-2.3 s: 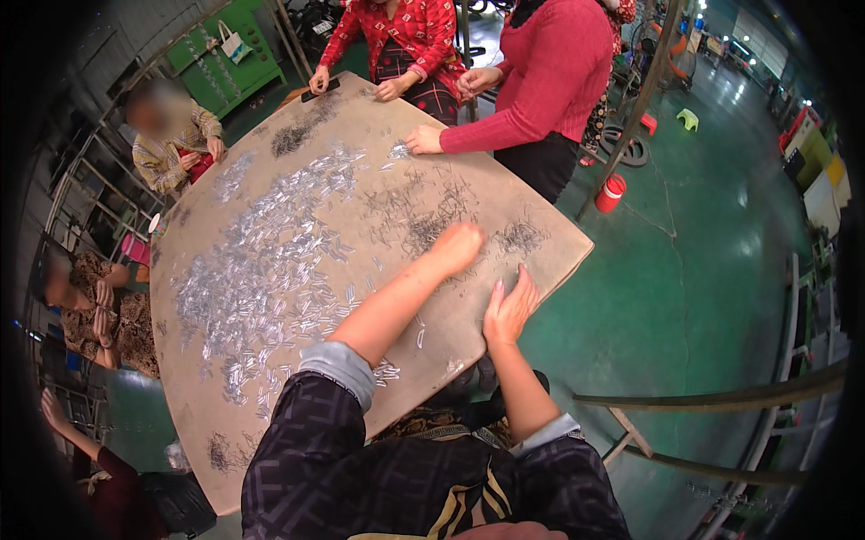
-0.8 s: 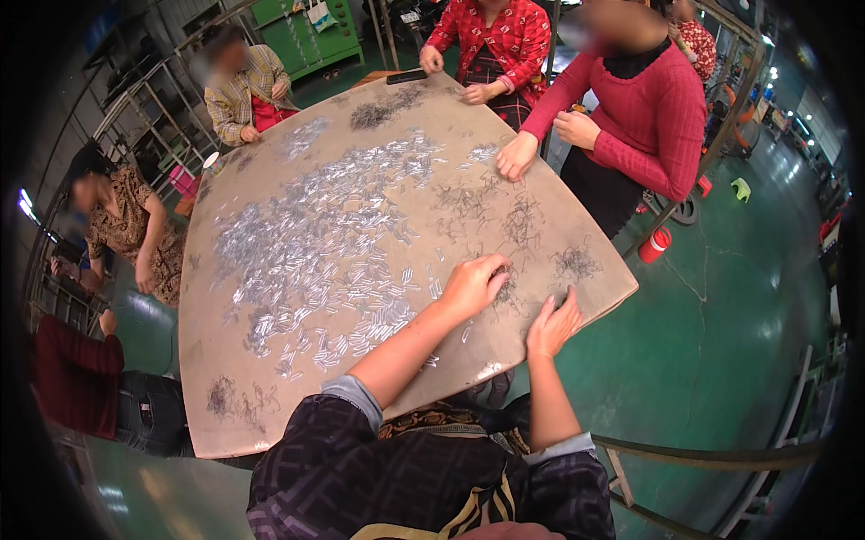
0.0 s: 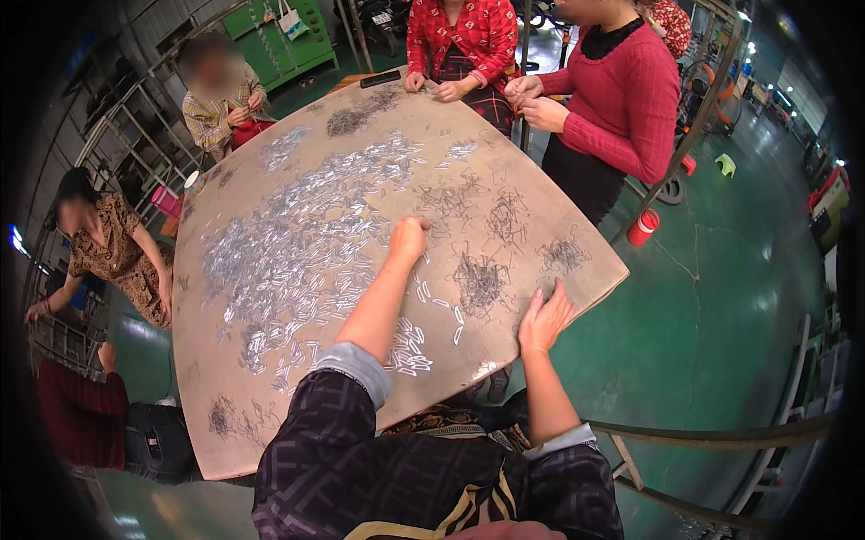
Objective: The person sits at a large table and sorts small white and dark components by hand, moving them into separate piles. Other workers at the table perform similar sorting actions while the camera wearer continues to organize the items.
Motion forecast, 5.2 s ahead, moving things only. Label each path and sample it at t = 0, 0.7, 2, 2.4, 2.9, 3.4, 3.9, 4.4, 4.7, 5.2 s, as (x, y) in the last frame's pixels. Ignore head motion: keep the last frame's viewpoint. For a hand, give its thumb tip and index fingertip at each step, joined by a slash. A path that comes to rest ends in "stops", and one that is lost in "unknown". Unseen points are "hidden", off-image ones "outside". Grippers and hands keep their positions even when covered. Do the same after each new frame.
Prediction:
left hand: (421, 234)/(425, 228) (419, 240)/(421, 240) (478, 252)/(479, 251) (457, 259)/(457, 257) (444, 321)/(452, 315) (453, 333)/(454, 329) (484, 324)/(482, 322) (436, 331)/(431, 332) (435, 353)/(430, 354) (441, 356)/(437, 355)
right hand: (537, 292)/(559, 280) (536, 293)/(558, 280) (533, 292)/(556, 280) (534, 296)/(557, 284) (537, 291)/(559, 279) (538, 291)/(559, 278) (540, 291)/(560, 279) (521, 308)/(539, 288) (463, 344)/(466, 327) (471, 346)/(476, 341)

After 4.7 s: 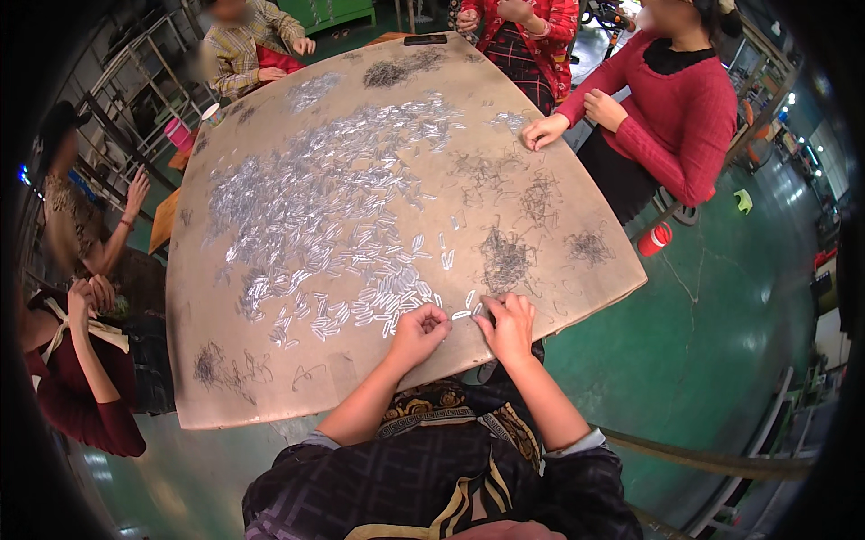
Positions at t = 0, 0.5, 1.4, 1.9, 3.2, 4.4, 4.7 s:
small bunch of silver clips and dark wires: hidden hidden (463, 332) (441, 312) (435, 313) (525, 368) (528, 373)
small oblong silver clip: (461, 313) (461, 313) (464, 339) hidden hidden hidden hidden
left hand: (448, 325)/(444, 325) (455, 328)/(451, 328) (459, 324)/(457, 322) (435, 316)/(434, 312) (430, 315)/(431, 313) (511, 378)/(511, 373) (512, 331)/(514, 327)
right hand: (478, 320)/(484, 303) (485, 323)/(491, 319) (465, 340)/(468, 338) (457, 320)/(457, 314) (453, 311)/(453, 308) (532, 371)/(531, 364) (531, 379)/(532, 373)

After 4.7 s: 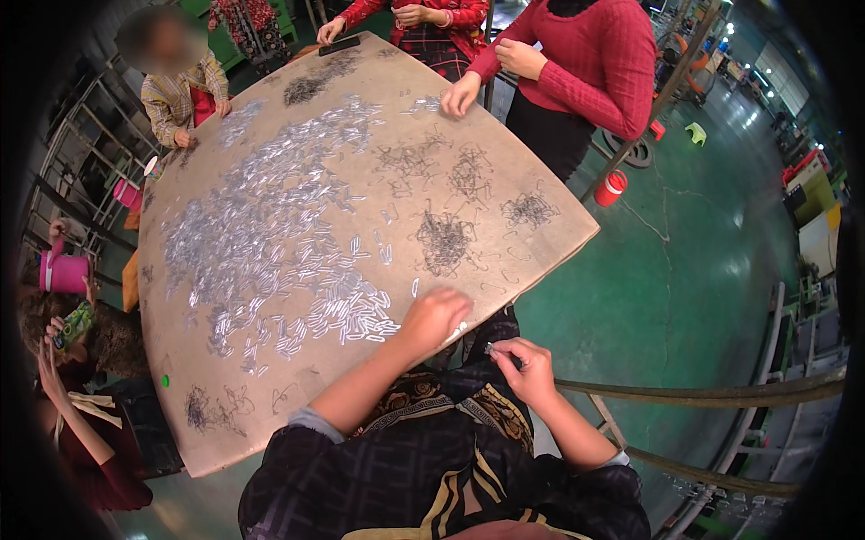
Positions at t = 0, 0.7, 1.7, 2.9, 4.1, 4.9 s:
small bunch of silver clips and dark wires: (489, 348) (480, 356) (455, 356) (457, 362) (467, 347) (461, 350)
left hand: (464, 310)/(465, 305) (411, 252)/(409, 245) (443, 350)/(442, 347) (454, 377)/(453, 373) (463, 366)/(459, 360) (460, 367)/(455, 360)
right hand: (494, 354)/(493, 347) (487, 361)/(485, 355) (467, 365)/(465, 359) (432, 315)/(427, 303) (468, 349)/(468, 345) (464, 353)/(462, 346)

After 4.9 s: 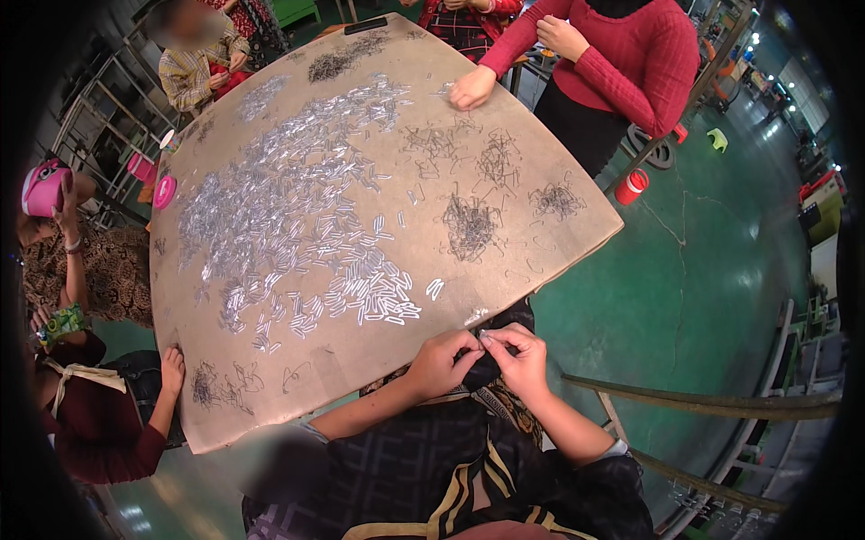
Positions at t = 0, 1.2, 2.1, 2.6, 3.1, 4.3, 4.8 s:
small bunch of silver clips and dark wires: (482, 337) (468, 347) (464, 350) (465, 348) (461, 349) (469, 340) (466, 341)
left hand: (479, 355)/(475, 347) (445, 206)/(452, 197) (456, 280)/(453, 278) (440, 266)/(441, 262) (417, 262)/(416, 259) (459, 329)/(455, 326) (462, 339)/(460, 333)
right hand: (485, 341)/(484, 334) (473, 352)/(473, 347) (468, 352)/(469, 346) (470, 352)/(470, 347) (464, 353)/(465, 347) (474, 346)/(474, 339) (473, 348)/(472, 340)

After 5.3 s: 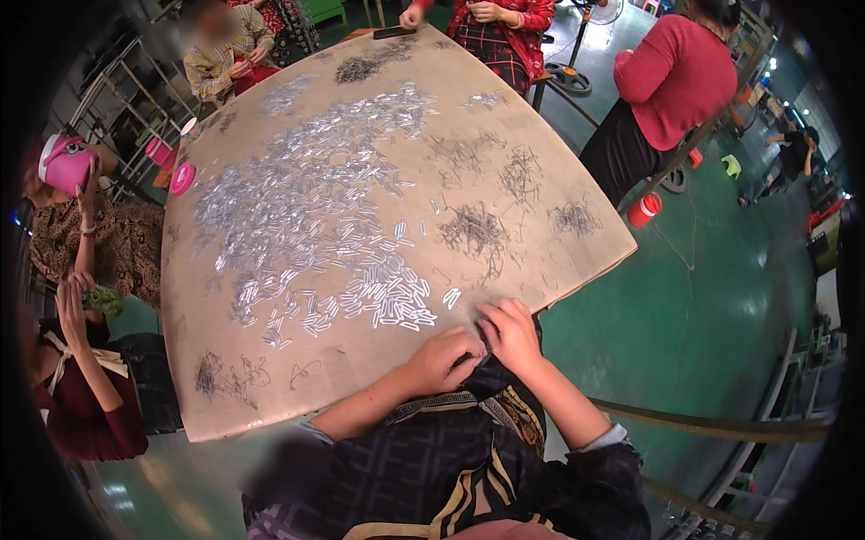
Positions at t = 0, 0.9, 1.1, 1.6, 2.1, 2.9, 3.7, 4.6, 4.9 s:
small bunch of silver clips and dark wires: (482, 354) (487, 358) (489, 352) (491, 335) (491, 342) (490, 345) (488, 350) stops
left hand: (476, 360)/(477, 356) (481, 366)/(483, 362) (481, 361)/(482, 357) (489, 356)/(486, 350) (439, 285)/(439, 278) (446, 279)/(445, 276) (448, 269)/(447, 266) (479, 349)/(479, 344) (478, 349)/(480, 344)
right hand: (482, 323)/(481, 308) (474, 311)/(473, 303) (487, 318)/(487, 316) (497, 340)/(499, 332) (499, 343)/(500, 337) (494, 351)/(496, 342) (491, 355)/(493, 347) stops

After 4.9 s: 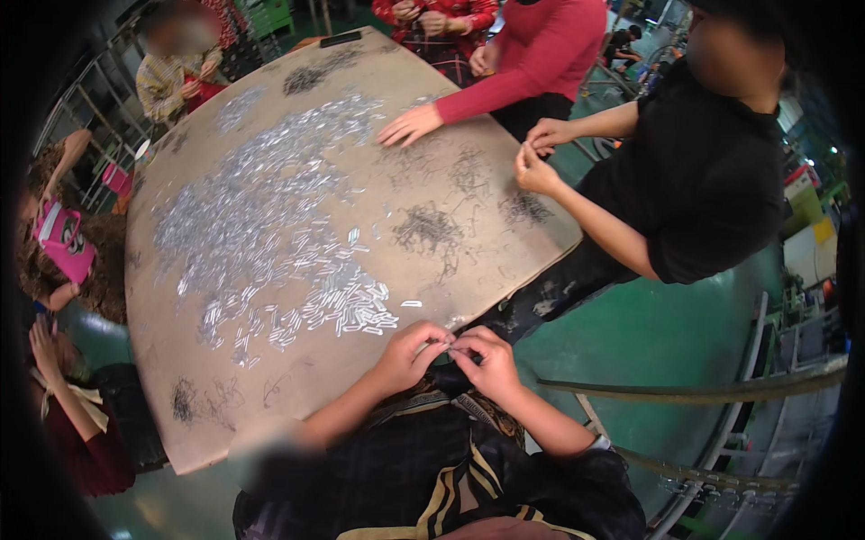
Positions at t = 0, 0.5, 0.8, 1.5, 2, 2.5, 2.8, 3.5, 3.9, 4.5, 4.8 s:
small bunch of silver clips and dark wires: (450, 347) (459, 347) (461, 348) (466, 367) (466, 366) (472, 341) (469, 346) (468, 363) (471, 363) (461, 364) (458, 368)
small oblong silver clip: (411, 304) (411, 304) (411, 304) (411, 304) (419, 303) (469, 335) (467, 340) hidden hidden hidden hidden
left hand: (444, 346)/(446, 341) (452, 350)/(452, 346) (453, 355)/(453, 351) (463, 371)/(461, 369) (460, 369)/(460, 367) (462, 360)/(461, 355) (459, 358)/(457, 353) (423, 330)/(403, 289) (388, 247)/(377, 219) (375, 258)/(373, 242) (371, 251)/(367, 235)
right hand: (453, 353)/(454, 345) (455, 356)/(457, 348) (464, 352)/(466, 347) (431, 308)/(432, 298) (424, 310)/(423, 302) (474, 339)/(472, 334) (472, 347)/(471, 343) (473, 365)/(472, 362) (472, 366)/(473, 360) (465, 367)/(464, 361) (462, 372)/(462, 366)

